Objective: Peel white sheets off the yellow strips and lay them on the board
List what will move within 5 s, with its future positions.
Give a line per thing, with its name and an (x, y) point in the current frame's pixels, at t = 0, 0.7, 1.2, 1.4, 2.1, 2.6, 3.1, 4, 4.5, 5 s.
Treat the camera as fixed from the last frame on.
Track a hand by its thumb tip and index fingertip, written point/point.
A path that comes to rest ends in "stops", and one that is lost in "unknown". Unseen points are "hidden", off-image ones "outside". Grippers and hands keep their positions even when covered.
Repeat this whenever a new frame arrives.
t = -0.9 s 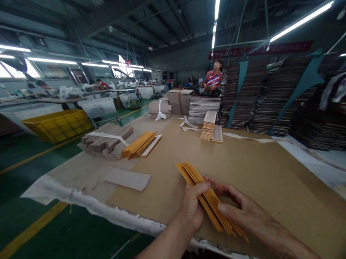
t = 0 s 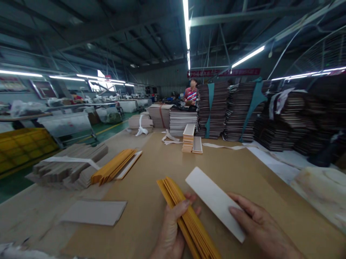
bunch of yellow strips: (187, 218) (185, 220) (186, 222) (188, 225) (205, 228) (205, 226) (206, 229) (197, 226) stops
white rectangular sheet: (215, 203) (255, 228) (261, 234) (264, 235) (277, 235) stops
white rectangular sheet: hidden hidden hidden hidden hidden hidden (223, 219) (247, 204) (250, 205) (252, 214)
left hand: (188, 202)/(184, 196) (188, 204)/(186, 194) (186, 204)/(186, 193) (189, 204)/(187, 193) (205, 208)/(202, 199) (207, 207)/(202, 199) (209, 211)/(209, 203) (196, 204)/(193, 194) (195, 205)/(195, 195) (196, 206)/(196, 196)
right hand: (229, 206)/(219, 197) (255, 238)/(242, 220) (267, 247)/(253, 228) (275, 251)/(260, 228) outside/(214, 230) (223, 254)/(209, 226) (230, 237)/(216, 233) (249, 193)/(244, 193) (249, 222)/(236, 197) (252, 234)/(238, 204)

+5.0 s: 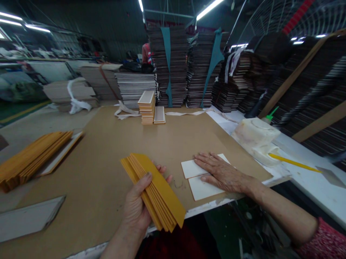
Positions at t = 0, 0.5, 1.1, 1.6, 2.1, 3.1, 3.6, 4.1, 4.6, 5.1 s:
right hand: (202, 180)/(194, 162) (219, 165)/(211, 157) (217, 169)/(207, 161) (217, 169)/(207, 161) (173, 209)/(165, 189) (201, 142)/(197, 143) (185, 156)/(181, 153) (166, 199)/(161, 186) (169, 191)/(163, 185) (192, 131)/(191, 131)

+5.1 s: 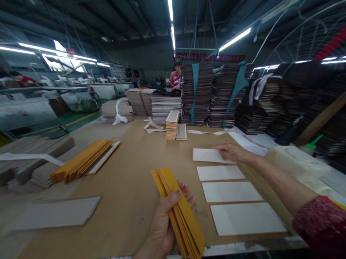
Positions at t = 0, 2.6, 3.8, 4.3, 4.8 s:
bunch of yellow strips: (178, 212) (173, 202) (131, 236) outside outside
white rectangular sheet: hidden hidden hidden (151, 226) (160, 226)
right hand: (214, 151)/(213, 151) (204, 144)/(203, 141) outside/(149, 257) (170, 229)/(162, 229) (177, 212)/(166, 213)

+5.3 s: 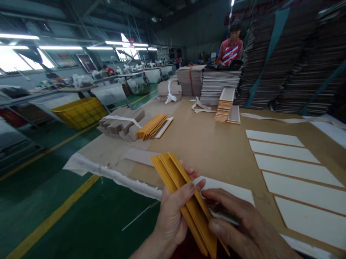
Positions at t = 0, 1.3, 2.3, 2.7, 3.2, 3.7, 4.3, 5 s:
bunch of yellow strips: (185, 203) (176, 199) (195, 196) (196, 195) (197, 197) (166, 185) (173, 184) (169, 182)
white rectangular sheet: hidden hidden hidden hidden (212, 192) (219, 148) (214, 156) (215, 156)
left hand: (192, 184)/(180, 164) (181, 176)/(173, 163) (200, 179)/(187, 162) (207, 179)/(192, 166) (207, 185)/(201, 172) (169, 164)/(165, 156) (178, 164)/(171, 156) (174, 158)/(169, 155)
right hand: (211, 215)/(201, 195) (226, 164)/(219, 165) (207, 199)/(200, 189) (205, 203)/(194, 180) (212, 197)/(201, 188) (229, 142)/(218, 143) (216, 150)/(215, 154) (223, 137)/(215, 133)

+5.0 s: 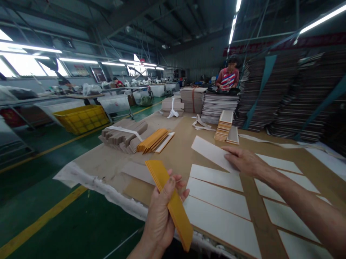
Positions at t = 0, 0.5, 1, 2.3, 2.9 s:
bunch of yellow strips: (169, 204) (170, 202) (178, 195) (181, 201) (172, 199)
white rectangular sheet: (214, 153) (215, 159) (213, 163) stops
left hand: (177, 178)/(171, 173) (159, 173)/(173, 174) (172, 170)/(175, 167) (180, 180)/(177, 170) (169, 176)/(174, 170)
right hand: (225, 158)/(216, 153) (218, 157)/(219, 157) (187, 206)/(181, 193) (197, 217)/(189, 197) (220, 153)/(212, 152)

